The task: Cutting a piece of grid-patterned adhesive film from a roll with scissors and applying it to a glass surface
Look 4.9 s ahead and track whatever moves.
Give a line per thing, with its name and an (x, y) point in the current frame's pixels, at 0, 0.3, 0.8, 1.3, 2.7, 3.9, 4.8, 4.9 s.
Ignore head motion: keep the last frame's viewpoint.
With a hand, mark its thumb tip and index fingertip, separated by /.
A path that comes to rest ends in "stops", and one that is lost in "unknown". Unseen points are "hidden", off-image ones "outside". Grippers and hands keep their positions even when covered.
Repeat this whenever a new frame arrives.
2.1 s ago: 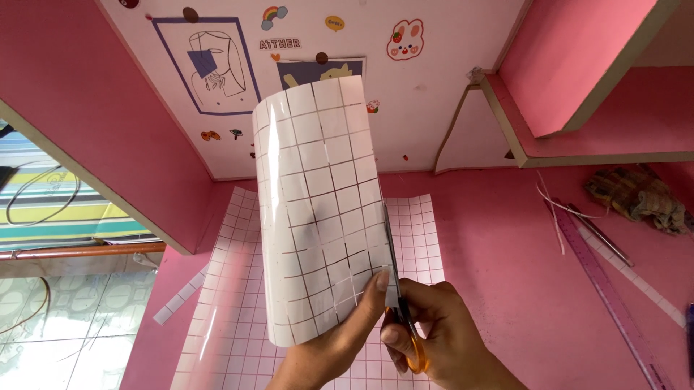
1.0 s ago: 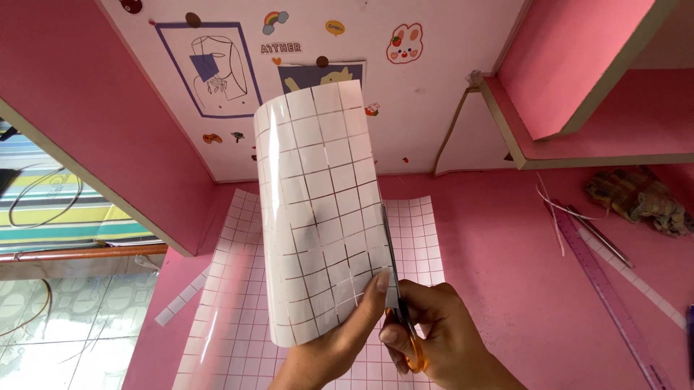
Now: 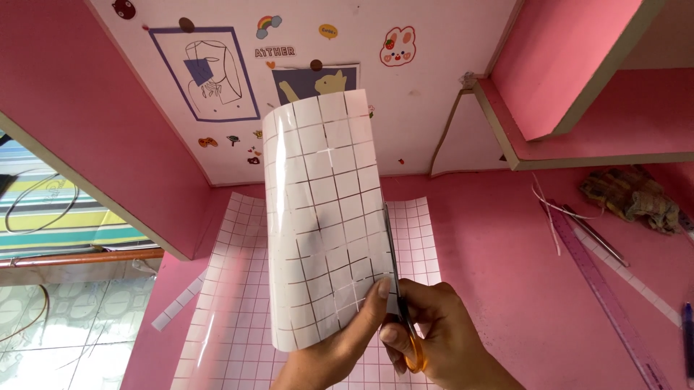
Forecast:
cut piece of white grid-patterned film: (326, 220) (326, 220) (325, 219) (326, 220) (337, 224) stops
left hand: (389, 284)/(376, 320) (390, 284)/(378, 318) (391, 284)/(374, 320) (390, 284)/(383, 321) (397, 287)/(396, 309) (400, 289)/(404, 325) (404, 288)/(411, 332) (403, 288)/(408, 331)
right hand: (379, 330)/(382, 331) (378, 329)/(381, 330) (377, 328)/(382, 330) (377, 328)/(382, 330) (389, 325)/(395, 328) (389, 320)/(396, 326) stops

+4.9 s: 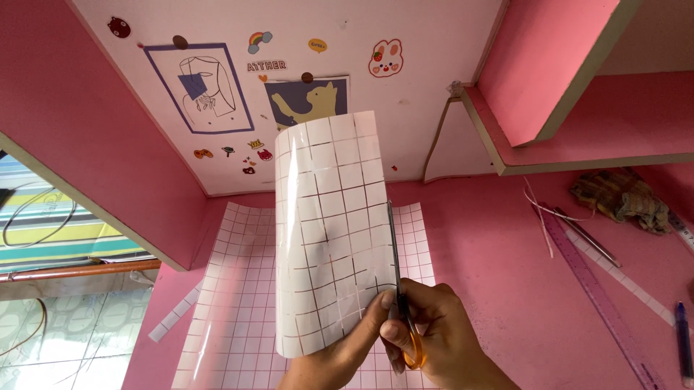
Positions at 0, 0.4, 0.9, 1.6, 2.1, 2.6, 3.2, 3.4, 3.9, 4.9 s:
cut piece of white grid-patterned film: (334, 233) (333, 232) (345, 235) (347, 236) (348, 237) (372, 232) (350, 339) (333, 340) (331, 353) (370, 352)
orange-handled scissors: (401, 296) (401, 295) (407, 290) (408, 290) (408, 289) (436, 275) (439, 323) (432, 329) (429, 336) (419, 331)
left hand: (395, 294)/(401, 336) (396, 294)/(404, 338) (401, 298)/(407, 334) (402, 298)/(408, 341) (403, 299)/(407, 346) (400, 333)/(368, 255) (319, 314)/(317, 278) (316, 302)/(317, 298) (324, 305)/(327, 297) (353, 303)/(340, 305)
right hand: (380, 326)/(390, 333) (379, 325)/(390, 333) (389, 318)/(392, 325) (390, 317)/(394, 324) (388, 318)/(394, 326) (416, 309)/(429, 316) (440, 381)/(472, 365) (430, 378)/(458, 364) (439, 367)/(452, 368) (417, 358)/(418, 366)

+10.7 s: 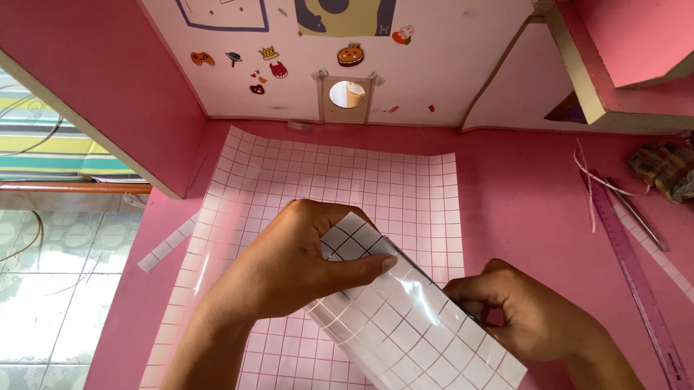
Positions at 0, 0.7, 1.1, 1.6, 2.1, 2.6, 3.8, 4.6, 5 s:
cut piece of white grid-patterned film: (408, 320) (408, 320) (410, 322) (413, 325) (411, 326) (415, 328) (419, 328) (415, 324) (419, 272)
orange-handled scissors: (451, 298) (451, 299) (450, 298) (451, 299) (453, 301) (455, 302) (454, 301) (446, 285) (474, 214)
left hand: (388, 263)/(378, 268) (389, 265)/(378, 268) (390, 266)/(379, 269) (394, 269)/(385, 272) (396, 269)/(382, 273) (399, 269)/(388, 274) (402, 272)/(386, 275) (399, 269)/(380, 276) (373, 211)/(362, 224)
right hand: (442, 327)/(445, 337) (447, 326)/(445, 335) (456, 325)/(455, 339) (447, 327)/(449, 335) (446, 327)/(447, 335) (451, 324)/(445, 336) (446, 323)/(444, 333) (436, 315)/(434, 314) (459, 246)/(450, 234)

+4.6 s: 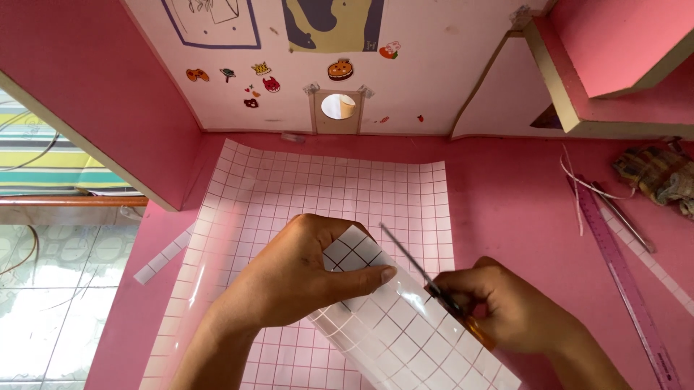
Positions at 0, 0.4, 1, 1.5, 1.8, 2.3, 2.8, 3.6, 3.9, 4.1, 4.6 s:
cut piece of white grid-patterned film: (403, 328) (406, 277) (368, 210) (373, 213) (373, 224) (351, 213) (348, 215) (346, 231) (363, 323) (359, 318) (359, 319)
orange-handled scissors: (436, 289) (463, 220) (499, 215) (519, 226) (523, 231) (514, 235) (515, 240) (504, 228) (479, 235) (481, 243) (469, 249)
left hand: (388, 274)/(369, 282) (360, 219)/(351, 232) (310, 175)/(310, 184) (309, 170)/(308, 176) (306, 167)/(306, 172) (270, 150)/(273, 159) (263, 152)/(271, 154) (244, 224)/(255, 208) (326, 283)/(339, 245) (355, 260)/(358, 247) (369, 262)/(338, 231)
right hand: (427, 320)/(425, 319) (450, 251)/(441, 239) (461, 257)/(472, 251) (456, 256)/(473, 234) (477, 268)/(474, 239) (494, 285)/(465, 253) (508, 297)/(462, 260) (462, 262)/(466, 242) (449, 271)/(444, 250) (450, 283)/(445, 269) (459, 293)/(434, 271)

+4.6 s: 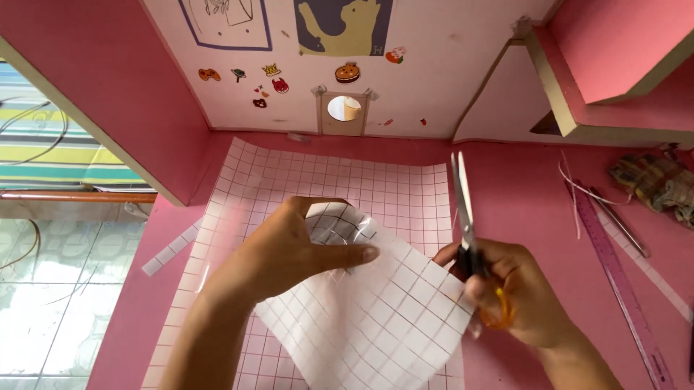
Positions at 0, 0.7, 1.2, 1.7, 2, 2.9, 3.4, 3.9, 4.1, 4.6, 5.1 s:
orange-handled scissors: (470, 245) (439, 278) (434, 281) (435, 282) (434, 281) (436, 286) stops
left hand: (374, 254)/(344, 225) (397, 245)/(370, 253) (395, 252)/(363, 242) (394, 250)/(368, 244) (394, 250)/(369, 242) stops
right hand: (460, 286)/(435, 267) (425, 341)/(431, 335) (438, 327)/(428, 335) (432, 336)/(426, 334) (439, 337)/(425, 331) (433, 342)/(426, 337) (444, 347)/(425, 341) (442, 342)/(426, 343) (430, 347)/(419, 338) (442, 344)/(432, 347) (424, 346)/(423, 342)

